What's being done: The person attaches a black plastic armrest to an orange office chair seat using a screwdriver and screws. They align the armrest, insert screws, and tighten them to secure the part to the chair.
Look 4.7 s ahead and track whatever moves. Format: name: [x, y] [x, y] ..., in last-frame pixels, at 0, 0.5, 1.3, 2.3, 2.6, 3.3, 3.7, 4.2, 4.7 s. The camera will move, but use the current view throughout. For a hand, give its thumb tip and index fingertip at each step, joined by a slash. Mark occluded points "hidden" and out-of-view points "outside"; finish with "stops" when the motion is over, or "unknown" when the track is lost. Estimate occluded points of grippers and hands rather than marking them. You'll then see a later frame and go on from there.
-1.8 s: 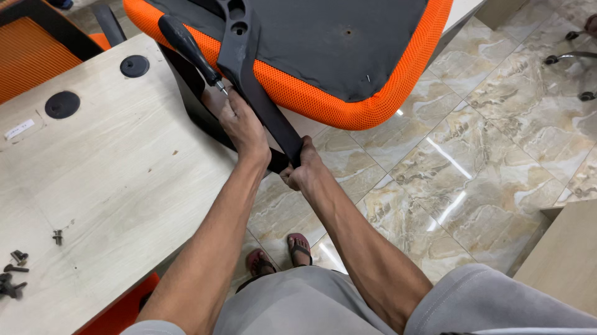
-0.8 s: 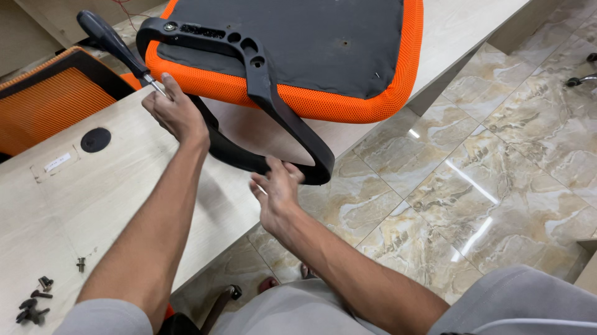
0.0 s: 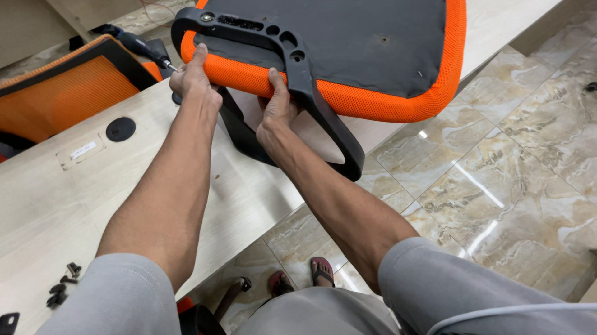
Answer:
orange chair seat with black armrests: [326, 33] [314, 33] [289, 40] [292, 23] [300, 21] [307, 21] [296, 18] [292, 9] outside
black-handled screwdriver: [157, 58] [157, 99] [145, 102] [143, 199] [164, 213] stops
left hand: [200, 44]/[195, 56] [199, 75]/[199, 87] [193, 108]/[192, 120] [166, 215]/[157, 228] [171, 170]/[144, 176] [192, 38]/[196, 55] [199, 45]/[204, 57] [198, 25]/[209, 35] [246, 23]/[238, 29]
right hand: [271, 71]/[275, 79] [283, 84]/[281, 89] [282, 138]/[288, 137] [287, 136]/[288, 134] [290, 138]/[289, 136] [293, 136]/[301, 124] [300, 55]/[300, 64] [316, 47]/[314, 52] [393, 23]/[378, 31]

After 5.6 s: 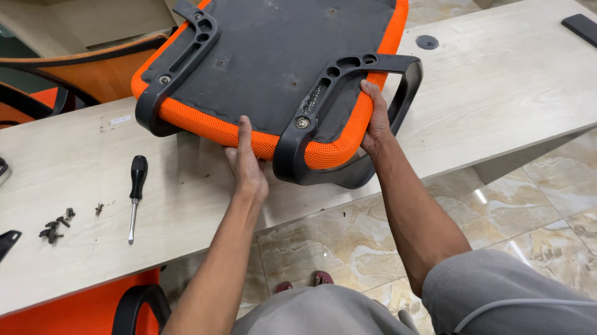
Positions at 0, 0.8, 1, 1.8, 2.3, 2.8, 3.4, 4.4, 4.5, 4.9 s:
orange chair seat with black armrests: [275, 65] [270, 67] [276, 68] [300, 69] [269, 68] stops
black-handled screwdriver: [136, 193] [136, 193] [136, 193] [136, 193] [136, 193] [134, 199] [106, 183] [399, 38] [415, 31] [400, 35]
left hand: [244, 121]/[235, 128] [233, 122]/[228, 130] [246, 127]/[238, 136] [249, 131]/[249, 136] [270, 166]/[261, 163] [148, 218]/[126, 218] [115, 204]/[123, 204] [366, 70]/[379, 53] [356, 68]/[367, 58] [360, 70]/[370, 65]
right hand: [363, 79]/[348, 81] [372, 94]/[383, 81] [377, 82]/[379, 69] [391, 83]/[404, 75] [399, 127]/[406, 127] [187, 226]/[190, 222] [166, 209]/[168, 200] outside outside [400, 3]/outside

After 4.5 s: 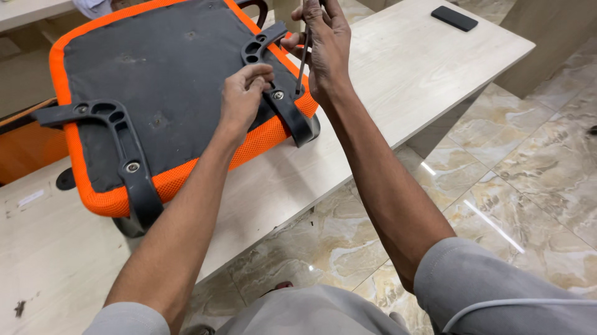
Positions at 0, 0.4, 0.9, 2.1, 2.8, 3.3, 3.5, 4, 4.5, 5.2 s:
black-handled screwdriver: [308, 37] [296, 42] [282, 33] [276, 33] [268, 23] [269, 28] [269, 12] [270, 28] [280, 36] [276, 35]
left hand: [264, 76]/[273, 66] [269, 78]/[277, 72] [265, 80]/[273, 72] [279, 85]/[287, 81] [278, 91]/[283, 84] [282, 90]/[287, 90] [277, 94]/[281, 100] [287, 90]/[290, 91] [270, 72]/[278, 75] [280, 91]/[289, 87]
right hand: [310, 2]/[301, 1] [285, 14]/[287, 5] [266, 17]/[269, 3] [271, 13]/[260, 4] [275, 6]/[261, 27] outside outside/[252, 8] outside/[251, 9] outside/[265, 15] outside/[253, 1]

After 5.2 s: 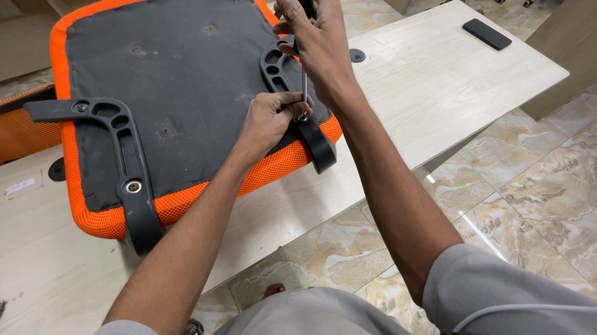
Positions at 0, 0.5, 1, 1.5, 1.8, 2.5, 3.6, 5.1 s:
black-handled screwdriver: [303, 45] [298, 44] [295, 29] [287, 27] [289, 16] [283, 32] [296, 46] [288, 45]
left hand: [300, 107]/[311, 103] [299, 103]/[309, 102] [300, 106]/[307, 102] [304, 109]/[307, 108] [294, 110]/[301, 106] [294, 110]/[298, 106] [306, 110]/[307, 106] [297, 103]/[307, 106]
right hand: [285, 1]/[281, 7] [276, 11]/[280, 8] [280, 11]/[280, 14] outside/[268, 22] [289, 12]/[286, 45] [286, 21]/[274, 44] [303, 20]/[279, 39] [283, 38]/[273, 22]

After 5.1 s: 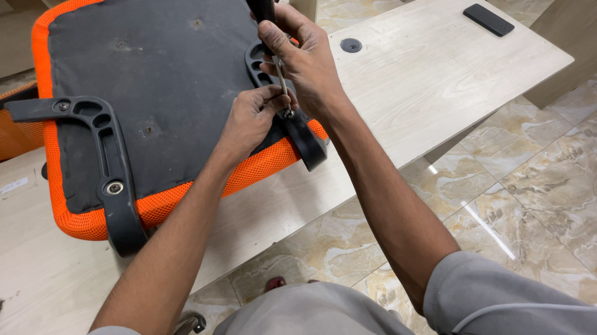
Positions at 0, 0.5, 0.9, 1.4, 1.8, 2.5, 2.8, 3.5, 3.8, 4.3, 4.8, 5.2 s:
orange chair seat with black armrests: [164, 98] [164, 98] [164, 98] [164, 98] [164, 98] [164, 98] [164, 98] [164, 98] [164, 98] [164, 98] [164, 98] [164, 112]
black-handled screwdriver: [271, 39] [274, 43] [268, 36] [279, 34] [272, 24] [273, 42] [275, 32] [260, 25] [245, 33] [269, 28] [285, 41] [287, 62]
left hand: [285, 99]/[296, 102] [283, 99]/[294, 100] [286, 103]/[295, 106] [286, 103]/[294, 100] [288, 105]/[293, 103] [289, 106]/[295, 104] [283, 108]/[288, 100] [284, 110]/[287, 111] [288, 115]/[290, 114] [279, 108]/[284, 102] [293, 179]/[293, 175] [316, 145]/[287, 137]
right hand: [265, 32]/[256, 15] [271, 25]/[255, 20] [275, 7]/[259, 42] [283, 10]/[263, 32] [264, 17]/[251, 24] [273, 13]/[253, 22] [277, 17]/[263, 38] [241, 10]/[243, 23] [256, 4]/[242, 35] [262, 17]/[255, 37] [278, 30]/[269, 43] [280, 42]/[274, 42]

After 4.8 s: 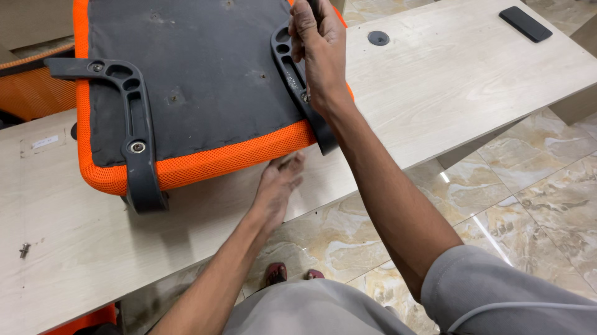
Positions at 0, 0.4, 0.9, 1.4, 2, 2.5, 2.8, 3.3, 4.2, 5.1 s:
black-handled screwdriver: [310, 19] [309, 41] [307, 32] [287, 31] [295, 34] [284, 24] [282, 24] [299, 28] [310, 23] [306, 25]
left hand: [303, 157]/[303, 157] [329, 127]/[301, 119] [322, 122]/[301, 113] [319, 123]/[312, 128] [307, 124]/[301, 125] [319, 126]/[301, 124] [319, 130]/[303, 129] [320, 132]/[306, 129] [324, 134]/[314, 128] [324, 135]/[315, 132]
right hand: [304, 6]/[294, 20] [305, 18]/[299, 20] [308, 4]/[294, 21] [294, 4]/[267, 24] [294, 10]/[277, 12] [287, 3]/[272, 23] [284, 8]/[266, 12] outside/[302, 35] outside/[308, 19] outside/[307, 32]

